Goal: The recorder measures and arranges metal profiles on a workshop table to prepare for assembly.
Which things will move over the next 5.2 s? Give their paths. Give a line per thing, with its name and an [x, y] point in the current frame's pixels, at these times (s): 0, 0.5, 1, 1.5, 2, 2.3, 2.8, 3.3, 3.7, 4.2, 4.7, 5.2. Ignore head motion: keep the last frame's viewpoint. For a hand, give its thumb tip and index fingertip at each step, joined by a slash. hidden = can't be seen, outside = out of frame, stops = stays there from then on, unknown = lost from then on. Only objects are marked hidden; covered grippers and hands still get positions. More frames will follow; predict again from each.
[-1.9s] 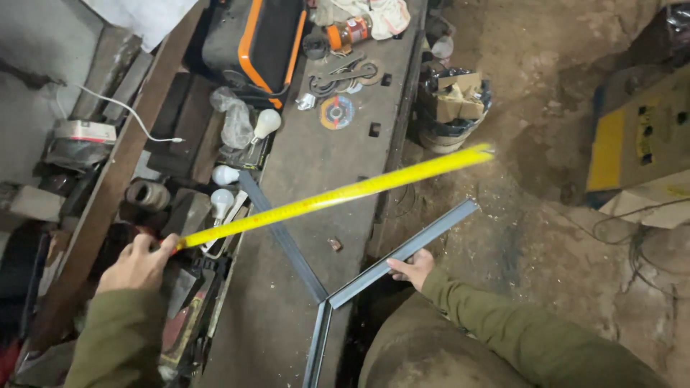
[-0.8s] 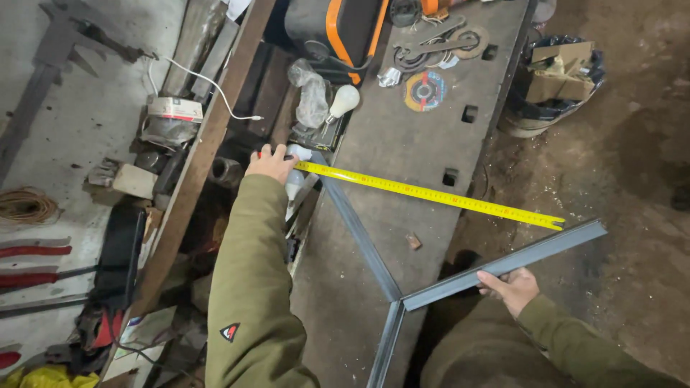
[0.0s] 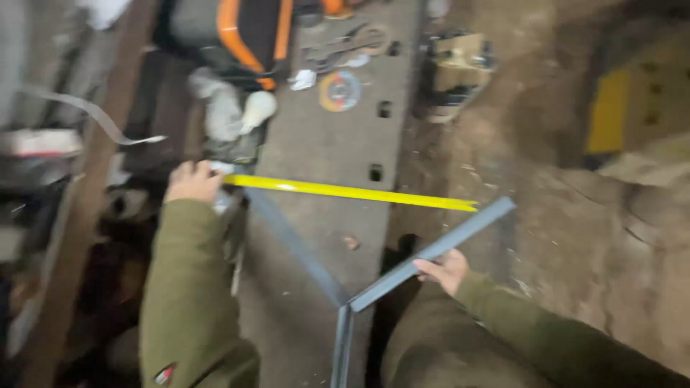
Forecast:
red tape measure with yellow blade: [217, 176] [217, 165] [223, 173] [226, 174] [228, 172] [232, 166] [226, 173] [217, 182] [217, 182] [218, 181] stops
short gray metal angle profile: [432, 254] [433, 256] [447, 247] [451, 246] [445, 255] [440, 260] [443, 254] [445, 244] [445, 241] [444, 239] [439, 243] [437, 244]
left hand: [215, 181]/[217, 175] [215, 177]/[220, 165] [223, 182]/[229, 171] [227, 184]/[231, 174] [228, 181]/[231, 171] [232, 176]/[236, 166] [225, 180]/[227, 171] [218, 191]/[222, 180] [219, 191]/[223, 180] [220, 190]/[222, 181] stops
right hand: [420, 264]/[419, 260] [420, 263]/[420, 261] [430, 262]/[430, 261] [436, 259]/[436, 258] [433, 264]/[433, 260] [428, 267]/[428, 267] [429, 265]/[427, 263] [431, 257]/[429, 257] [432, 256]/[430, 256] [430, 254]/[428, 254] stops

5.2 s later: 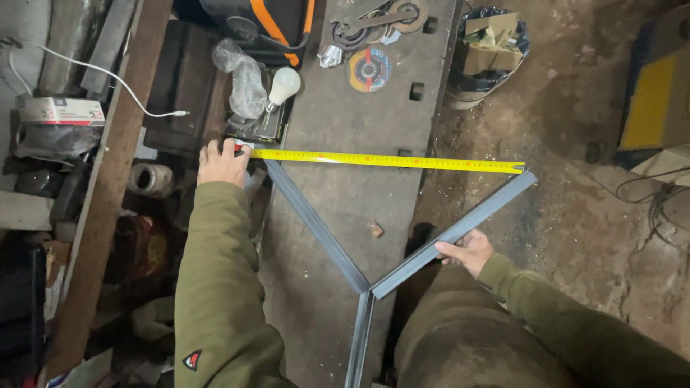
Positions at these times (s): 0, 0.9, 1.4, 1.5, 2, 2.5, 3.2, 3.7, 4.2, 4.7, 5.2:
red tape measure with yellow blade: [239, 149] [243, 147] [241, 151] [240, 151] [237, 154] [239, 154] [244, 146] [249, 138] stops
left hand: [241, 159]/[243, 150] [243, 158]/[248, 146] [243, 159]/[247, 149] [242, 159]/[246, 150] [239, 162]/[243, 153] [239, 162]/[243, 154] [244, 157]/[249, 148] [250, 148]/[253, 140] stops

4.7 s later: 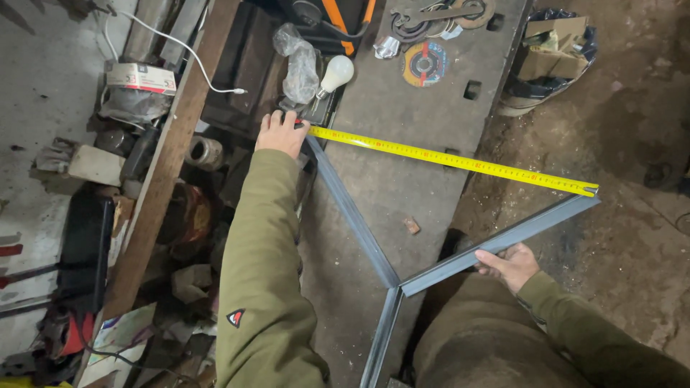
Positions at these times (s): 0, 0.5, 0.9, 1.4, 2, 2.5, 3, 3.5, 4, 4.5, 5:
red tape measure with yellow blade: [300, 125] [303, 121] [303, 120] [302, 121] [301, 119] [306, 124] [333, 298] [308, 355] [309, 372] [296, 381] [296, 381]
left hand: [299, 132]/[303, 125] [302, 130]/[306, 123] [301, 129]/[305, 123] [301, 130]/[303, 124] [298, 128]/[304, 118] [301, 136]/[311, 123] [335, 304]/[331, 279] [312, 360]/[288, 320] [306, 340]/[285, 320] [373, 253]/[353, 254] [380, 255]/[371, 255]

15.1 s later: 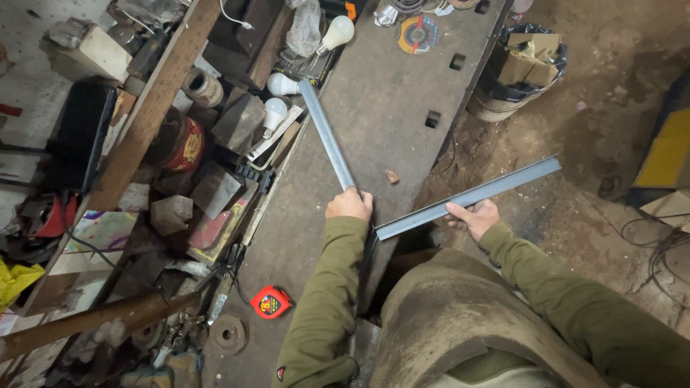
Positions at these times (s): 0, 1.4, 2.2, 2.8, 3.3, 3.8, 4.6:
short gray metal angle profile: [468, 198] [463, 199] [463, 204] [465, 205] [459, 207] [487, 215] [500, 220]
short gray metal angle profile: [337, 156] [323, 162] stops
long gray metal angle profile: hidden [357, 256] [308, 349] [297, 378] [309, 355] [311, 368] [388, 289]
left hand: [363, 192]/[355, 198] [345, 219]/[330, 226] [380, 248]/[363, 222] [382, 249]/[375, 230] [359, 264]/[350, 257] [377, 283]/[361, 261] [413, 293]/[382, 280]
right hand: [452, 206]/[451, 205] [447, 207]/[446, 207] [446, 213]/[447, 209] [450, 198]/[440, 202] [445, 201]/[442, 202] [481, 215]/[475, 209] [500, 226]/[493, 215]

